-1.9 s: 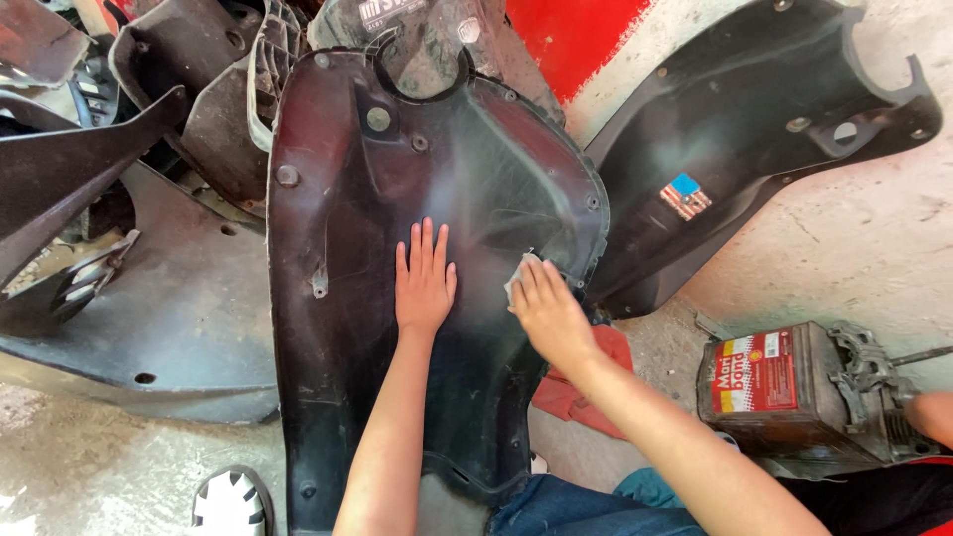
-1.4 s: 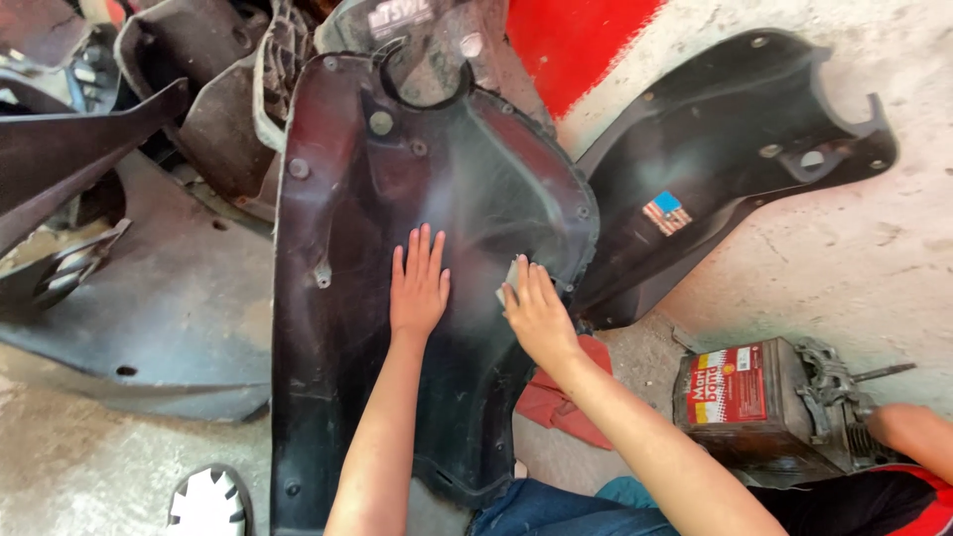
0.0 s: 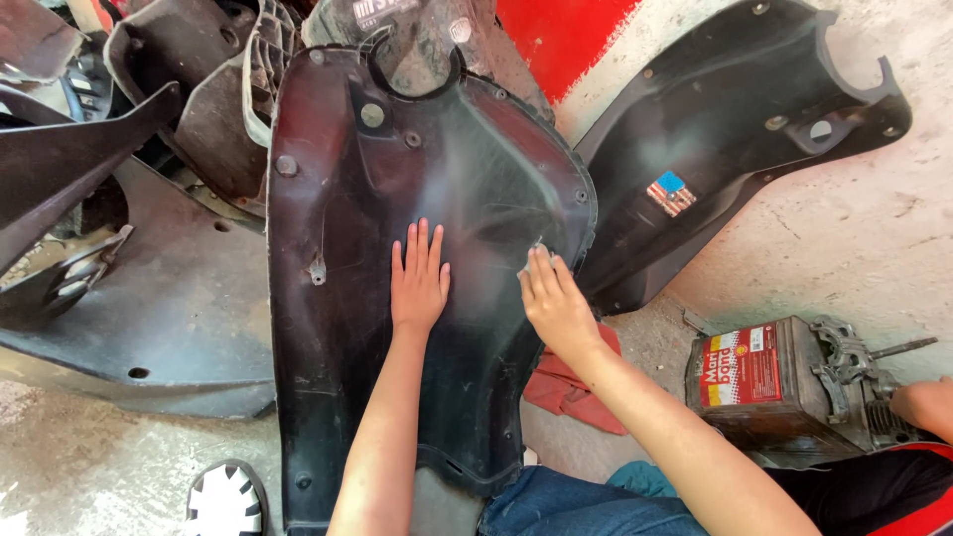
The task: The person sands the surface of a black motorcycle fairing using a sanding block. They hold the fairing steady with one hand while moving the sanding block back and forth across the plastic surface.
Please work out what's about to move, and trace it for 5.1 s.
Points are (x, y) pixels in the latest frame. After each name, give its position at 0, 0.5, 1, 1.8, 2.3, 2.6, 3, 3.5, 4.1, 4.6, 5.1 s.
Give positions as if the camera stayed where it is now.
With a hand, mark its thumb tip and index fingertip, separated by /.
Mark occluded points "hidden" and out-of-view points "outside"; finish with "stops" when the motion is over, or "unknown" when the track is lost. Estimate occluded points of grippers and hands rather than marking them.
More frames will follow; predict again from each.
small grey sanding block: (536, 265) (551, 253) (537, 274) (550, 254) (553, 270) (552, 271) (549, 263) (536, 263) (538, 265) (554, 249) (550, 268)
left hand: (446, 265)/(437, 227) (446, 265)/(436, 227) (445, 262)/(432, 222) (380, 175)/(392, 144) (357, 190)/(375, 147) (368, 208)/(373, 146) (365, 199)/(366, 140) (360, 192)/(361, 139) (358, 185)/(359, 144) (354, 187)/(357, 143) (353, 196)/(358, 137)
right hand: (530, 298)/(527, 267) (547, 290)/(540, 261) (542, 306)/(536, 281) (545, 290)/(541, 262) (556, 298)/(549, 281) (555, 304)/(546, 277) (548, 290)/(547, 265) (529, 292)/(535, 259) (545, 283)/(541, 259) (545, 279)/(544, 254) (546, 293)/(543, 265)

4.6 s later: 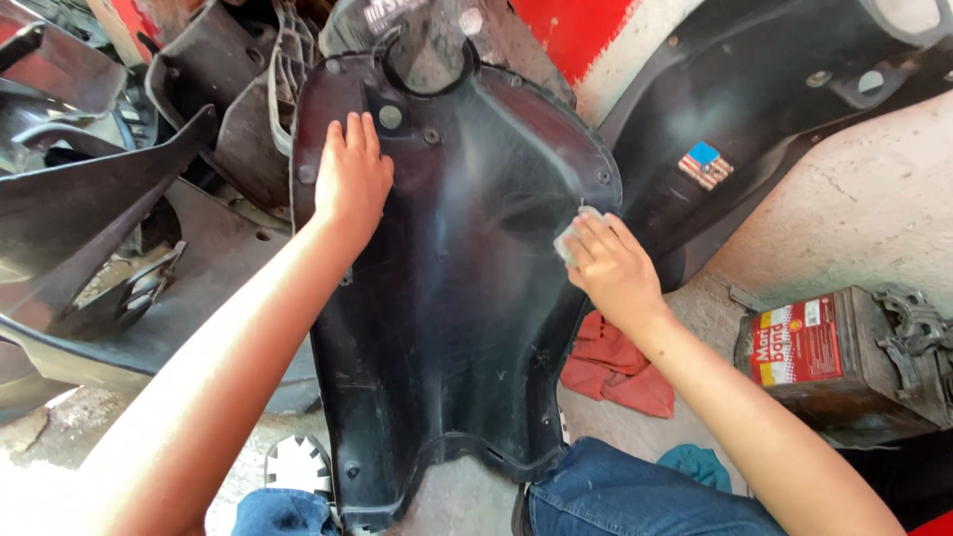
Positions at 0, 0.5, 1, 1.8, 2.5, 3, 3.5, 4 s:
small grey sanding block: (576, 238) (574, 258) (610, 144) (584, 178) (594, 211) (613, 202) (598, 223) (594, 204)
right hand: (570, 269)/(567, 244) (572, 284)/(566, 256) (588, 177)/(600, 143) (595, 201)/(573, 175) (608, 229)/(586, 207) (621, 225)/(605, 205) (614, 238)/(598, 219) (609, 230)/(590, 205)

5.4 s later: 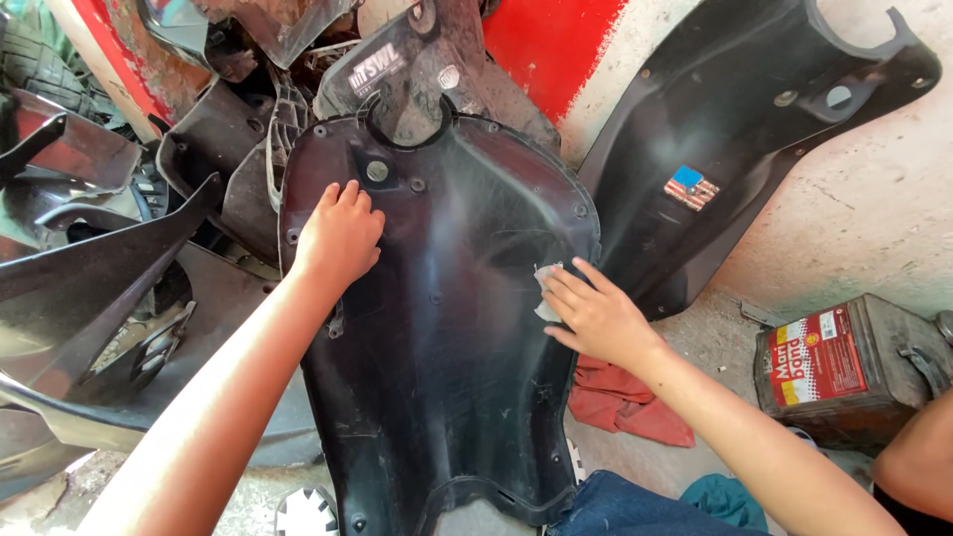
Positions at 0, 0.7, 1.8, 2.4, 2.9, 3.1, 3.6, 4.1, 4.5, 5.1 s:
small grey sanding block: (552, 290) (532, 340) (530, 342) (535, 303) (522, 355) (529, 300) (514, 334) (519, 275) (514, 267) (487, 313)
right hand: (554, 324)/(547, 294) (529, 383)/(526, 335) (528, 372)/(527, 338) (533, 345)/(525, 313) (530, 374)/(515, 346) (537, 333)/(522, 301) (524, 357)/(507, 330) (522, 314)/(505, 280) (516, 311)/(501, 279) (502, 314)/(484, 290)

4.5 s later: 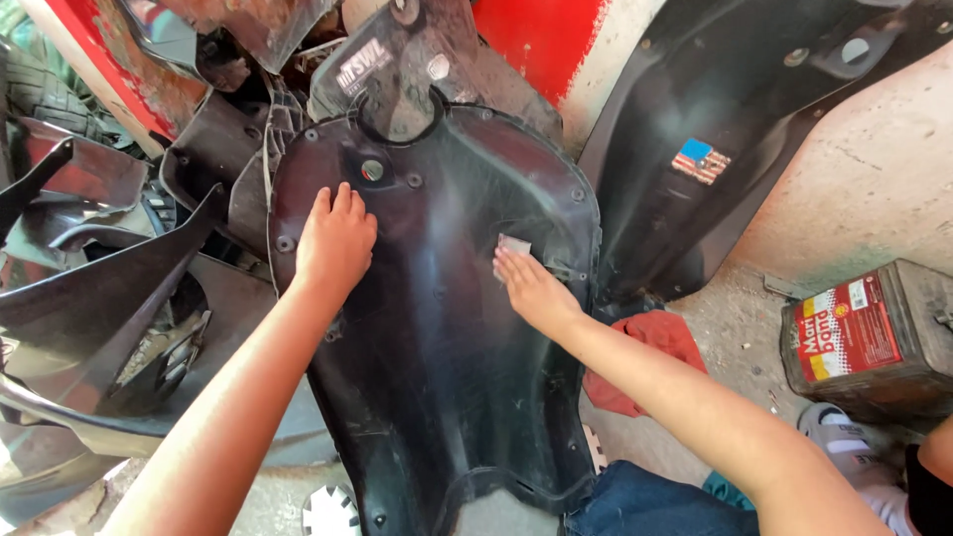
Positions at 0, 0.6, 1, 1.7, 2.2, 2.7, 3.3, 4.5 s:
small grey sanding block: (511, 256) (488, 305) (495, 320) (523, 344) (555, 301) (572, 305) (573, 295) (561, 309)
left hand: (364, 255)/(360, 219) (363, 255)/(359, 215) (362, 255)/(358, 215) (361, 256)/(355, 216) (362, 260)/(357, 219) (364, 258)/(356, 217) (362, 260)/(355, 220) (368, 216)/(326, 201)
right hand: (516, 300)/(498, 269) (503, 304)/(482, 282) (509, 342)/(487, 317) (533, 361)/(520, 340) (556, 332)/(544, 312) (582, 337)/(562, 317) (589, 318)/(566, 298) (560, 345)/(546, 312)

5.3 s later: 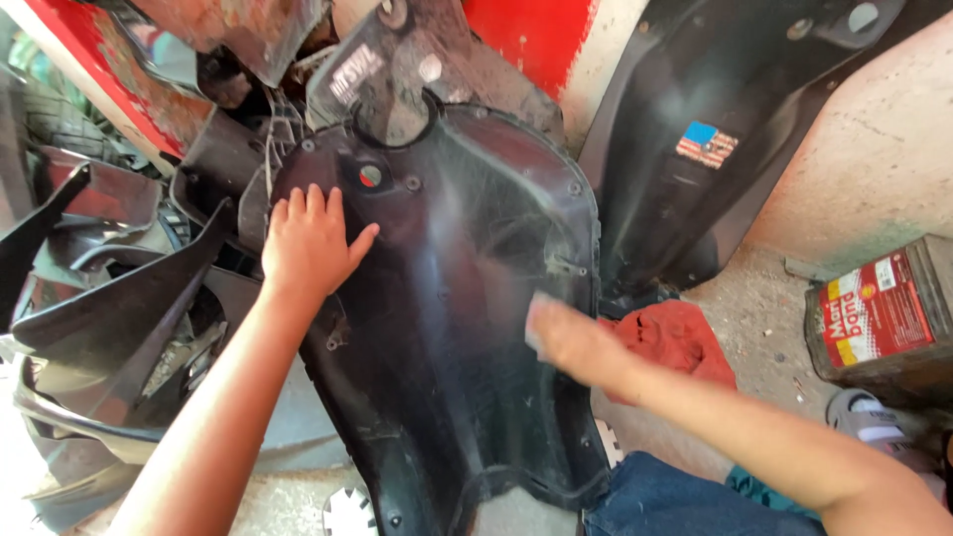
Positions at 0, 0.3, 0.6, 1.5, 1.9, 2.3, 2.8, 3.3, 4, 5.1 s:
small grey sanding block: (541, 322) (555, 304) (564, 307) (566, 308) (550, 311) (542, 304) (525, 343) (514, 298) (504, 275) (483, 268)
right hand: (543, 356)/(531, 321) (555, 348)/(540, 316) (569, 343)/(550, 322) (579, 335)/(558, 311) (549, 353)/(539, 317) (545, 342)/(533, 308) (535, 363)/(519, 335) (527, 328)/(506, 300) (514, 301)/(495, 269) (494, 294)/(473, 267)

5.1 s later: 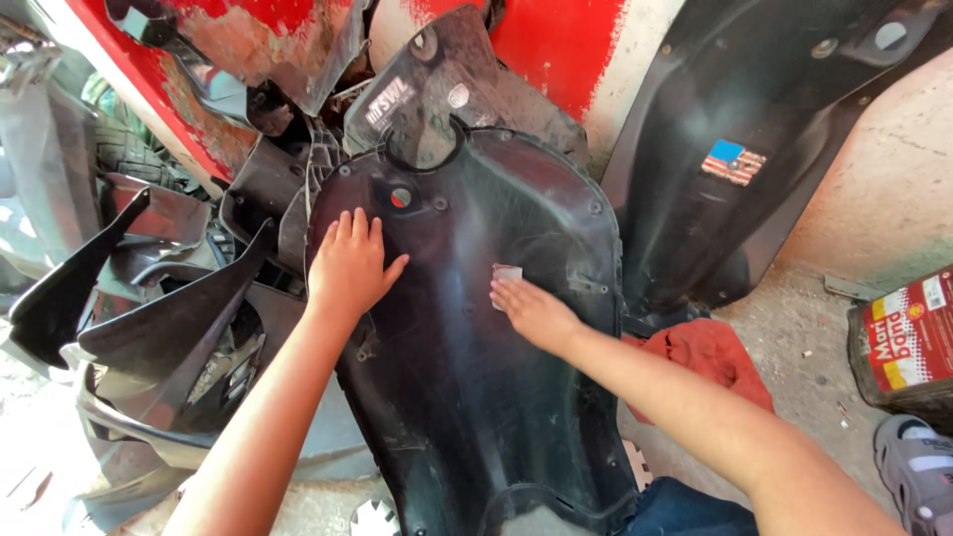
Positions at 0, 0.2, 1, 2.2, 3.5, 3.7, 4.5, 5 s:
small grey sanding block: (506, 283) (511, 246) (510, 254) (416, 286) (440, 300) (497, 284) (415, 307) (435, 298)
left hand: (404, 258)/(370, 213) (405, 258)/(370, 214) (394, 235)/(366, 197) (400, 247)/(367, 201) (386, 247)/(348, 208) (388, 243)/(352, 204) (383, 243)/(350, 209) (374, 251)/(377, 215)
right hand: (517, 309)/(497, 282) (517, 286)/(499, 249) (519, 255)/(519, 233) (409, 309)/(414, 275) (423, 316)/(430, 286) (474, 300)/(486, 273) (407, 325)/(408, 293) (413, 317)/(419, 285)

